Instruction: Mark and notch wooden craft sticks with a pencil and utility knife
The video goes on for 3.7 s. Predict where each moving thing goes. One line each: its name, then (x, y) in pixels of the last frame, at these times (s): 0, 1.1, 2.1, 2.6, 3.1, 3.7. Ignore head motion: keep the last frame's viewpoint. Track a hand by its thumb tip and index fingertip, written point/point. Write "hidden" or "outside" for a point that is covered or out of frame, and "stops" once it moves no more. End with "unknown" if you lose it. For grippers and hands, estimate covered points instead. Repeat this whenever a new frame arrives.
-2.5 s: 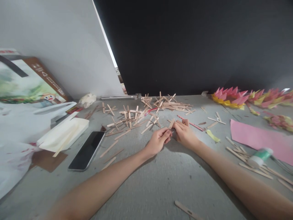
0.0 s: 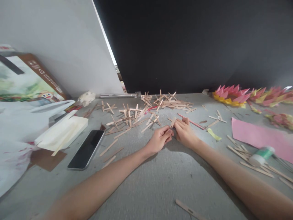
wooden craft stick: (173, 124) (170, 123) (170, 124) (165, 124) stops
left hand: (173, 129)/(171, 137) (171, 127)/(168, 135) (172, 130)/(172, 124) (170, 128)/(165, 119) stops
right hand: (177, 130)/(173, 132) (175, 127)/(171, 126) (176, 124)/(175, 120) (178, 125)/(177, 121) (178, 126)/(179, 124) (179, 125)/(178, 125)

